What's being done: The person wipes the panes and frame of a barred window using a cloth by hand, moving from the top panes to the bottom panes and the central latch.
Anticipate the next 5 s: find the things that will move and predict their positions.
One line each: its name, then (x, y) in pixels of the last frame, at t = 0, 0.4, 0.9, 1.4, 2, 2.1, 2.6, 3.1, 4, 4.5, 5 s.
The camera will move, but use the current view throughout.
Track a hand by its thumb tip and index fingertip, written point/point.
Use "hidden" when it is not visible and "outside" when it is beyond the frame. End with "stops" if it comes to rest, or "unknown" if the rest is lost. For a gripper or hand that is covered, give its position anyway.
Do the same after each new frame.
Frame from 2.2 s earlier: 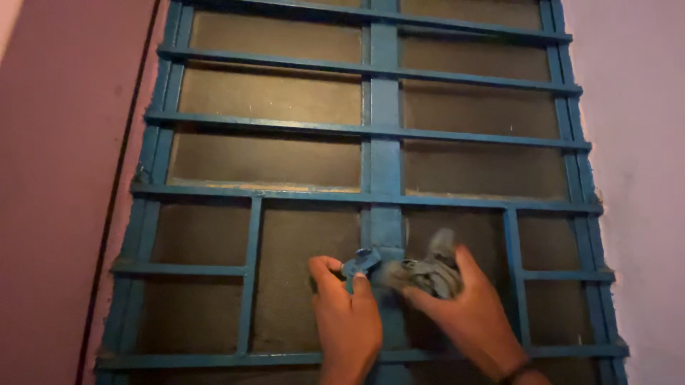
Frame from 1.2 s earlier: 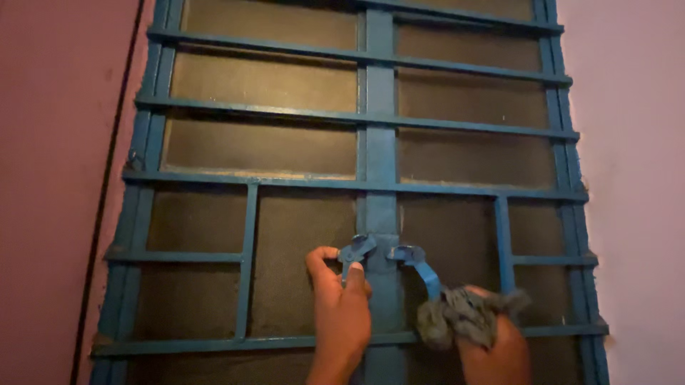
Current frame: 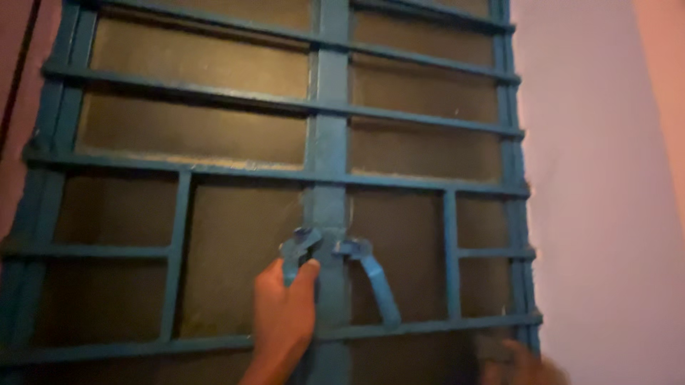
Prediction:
crumpled grey cloth: (492, 351) (434, 241) (428, 223) (374, 164) (476, 182) (455, 214) (503, 222) (454, 187) (506, 191) (457, 202) (502, 244)
left hand: (311, 264)/(314, 281) (313, 269)/(308, 282) (318, 279)/(309, 289) (314, 276)/(301, 277) (317, 273)/(308, 275) (317, 274)/(307, 282) (321, 273)/(310, 288) (315, 275)/(305, 288) (312, 272)/(307, 278) (319, 283)/(311, 288) (317, 275)/(308, 290)
right hand: (502, 379)/(498, 343) (453, 252)/(459, 218) (436, 232)/(438, 202) (376, 165)/(381, 147) (481, 190)/(486, 168) (463, 211)/(469, 191) (508, 236)/(515, 202) (445, 182)/(460, 163) (515, 190)/(523, 168) (477, 202)/(477, 174) (515, 249)/(518, 226)

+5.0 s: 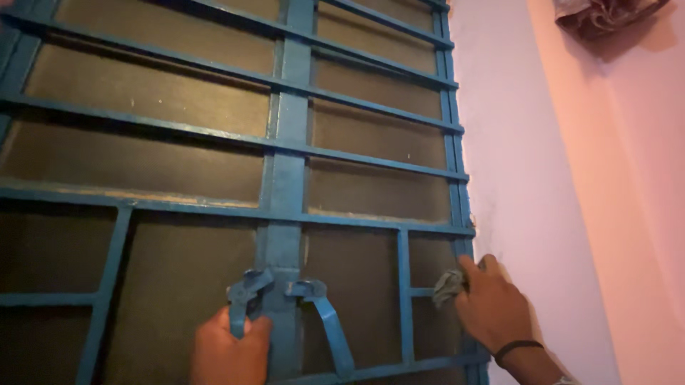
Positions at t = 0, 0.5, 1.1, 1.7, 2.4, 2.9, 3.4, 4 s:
crumpled grey cloth: (448, 287) (407, 245) (256, 271) (306, 251) (264, 291) (245, 246) (258, 237) (254, 256)
left hand: (264, 322)/(254, 339) (263, 322)/(251, 334) (269, 328)/(256, 338) (237, 298)/(255, 335) (236, 298)/(248, 334) (229, 296)/(241, 346) (216, 296)/(244, 337) (220, 295)/(245, 337)
right hand: (460, 291)/(462, 269) (395, 223)/(396, 228) (257, 260)/(269, 247) (288, 235)/(294, 244) (262, 269)/(271, 252) (236, 244)/(254, 230) (250, 243)/(263, 238) (245, 250)/(257, 248)

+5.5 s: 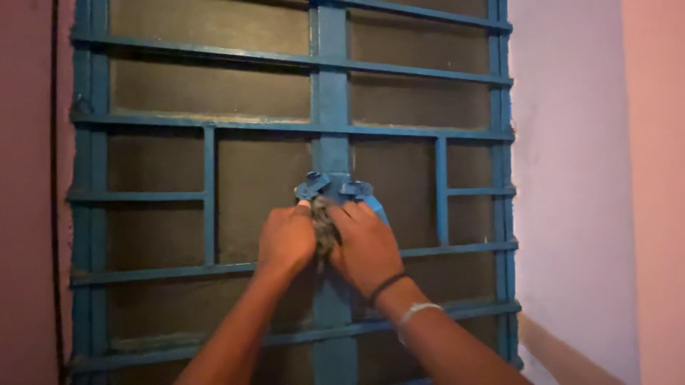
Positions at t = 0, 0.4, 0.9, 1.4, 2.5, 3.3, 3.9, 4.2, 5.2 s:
crumpled grey cloth: (323, 227) (325, 238) (340, 258) (330, 226) (325, 273) (389, 231) (387, 245) (385, 185) (205, 144)
left hand: (303, 201)/(307, 225) (304, 204)/(300, 229) (247, 284)/(243, 259) (266, 266)/(256, 255) (273, 260)/(262, 246) (271, 263)/(263, 244) (271, 260)/(262, 245) (272, 265)/(265, 243) (227, 135)/(216, 121)
right hand: (332, 235)/(326, 214) (336, 237)/(329, 212) (353, 258)/(336, 234) (333, 224)/(323, 198) (306, 273)/(312, 260) (377, 226)/(386, 213) (371, 239)/(383, 224) (362, 196)/(377, 179) (193, 191)/(199, 129)

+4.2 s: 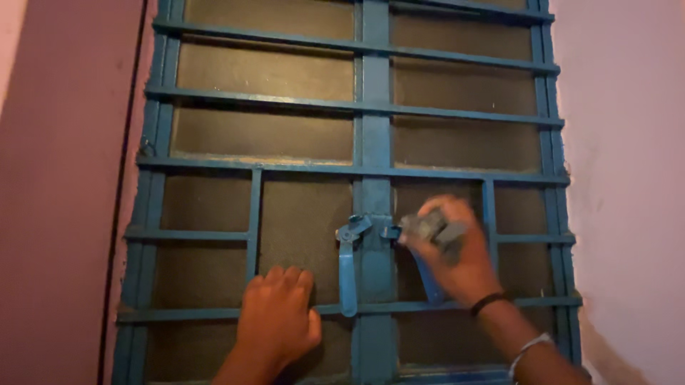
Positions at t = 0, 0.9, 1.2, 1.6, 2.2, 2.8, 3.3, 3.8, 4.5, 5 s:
crumpled grey cloth: (432, 231) (258, 189) (188, 147) (261, 164) (279, 187) (260, 197) (234, 200) (266, 244) (232, 225) (180, 209)
left hand: (311, 311)/(305, 288) (279, 181)/(268, 166) (201, 148)/(200, 143) (272, 173)/(251, 152) (285, 191)/(271, 153) (265, 213)/(248, 192) (241, 217)/(243, 177) (273, 256)/(264, 230) (243, 223)/(224, 213) (198, 208)/(177, 197)
right hand: (408, 242)/(424, 224) (245, 236)/(252, 174) (329, 138)/(343, 113) (406, 165)/(411, 166) (406, 168)/(411, 164) (406, 169)/(410, 163) (408, 170)/(410, 165) (408, 172)/(410, 165) (410, 174)/(411, 165) (409, 187)/(413, 166)

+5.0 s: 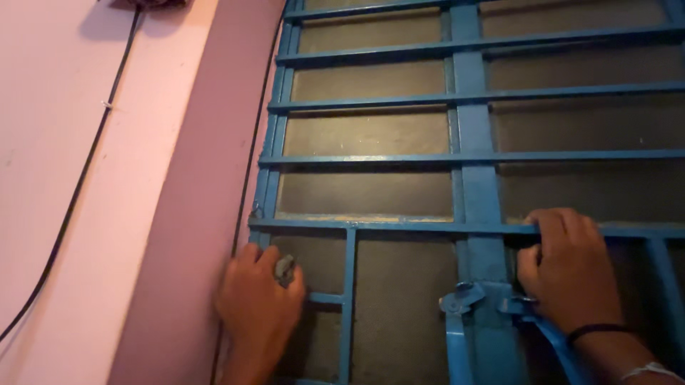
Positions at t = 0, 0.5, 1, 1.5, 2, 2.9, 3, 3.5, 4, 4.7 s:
crumpled grey cloth: (284, 269) (302, 280) (286, 261) (288, 256) (273, 306) (285, 321) (279, 325) (342, 352) (385, 303) outside
left hand: (299, 269)/(282, 258) (315, 281)/(300, 265) (279, 273)/(278, 247) (279, 267)/(273, 242) (270, 331)/(264, 308) (269, 330)/(269, 301) (267, 324)/(266, 300) (338, 364)/(309, 353) (384, 257)/(396, 293) outside
right hand: (530, 250)/(534, 224) (531, 254)/(533, 222) (533, 252)/(532, 218) (533, 253)/(532, 216) (533, 253)/(530, 217) (530, 258)/(532, 220) (533, 257)/(532, 220) (529, 260)/(530, 222) (433, 329)/(452, 269) outside

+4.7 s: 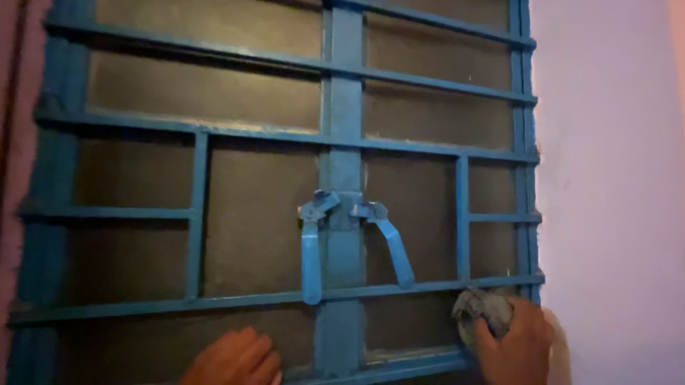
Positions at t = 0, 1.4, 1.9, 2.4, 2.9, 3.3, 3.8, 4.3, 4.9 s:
crumpled grey cloth: (481, 313) (475, 308) (495, 322) (417, 333) (395, 323) (488, 316) (398, 341) (438, 342) (520, 332)
left hand: (279, 370)/(272, 361) (275, 371)/(270, 356) (278, 335)/(269, 284) (286, 313)/(279, 292) (286, 310)/(277, 290) (288, 311)/(281, 288) (280, 313)/(278, 288) stops
right hand: (480, 320)/(508, 296) (484, 294)/(504, 293) (479, 311)/(494, 296) (409, 342)/(411, 312) (391, 319)/(403, 302) (480, 299)/(498, 299) (395, 338)/(394, 315) (423, 332)/(440, 322) (511, 327)/(519, 318)

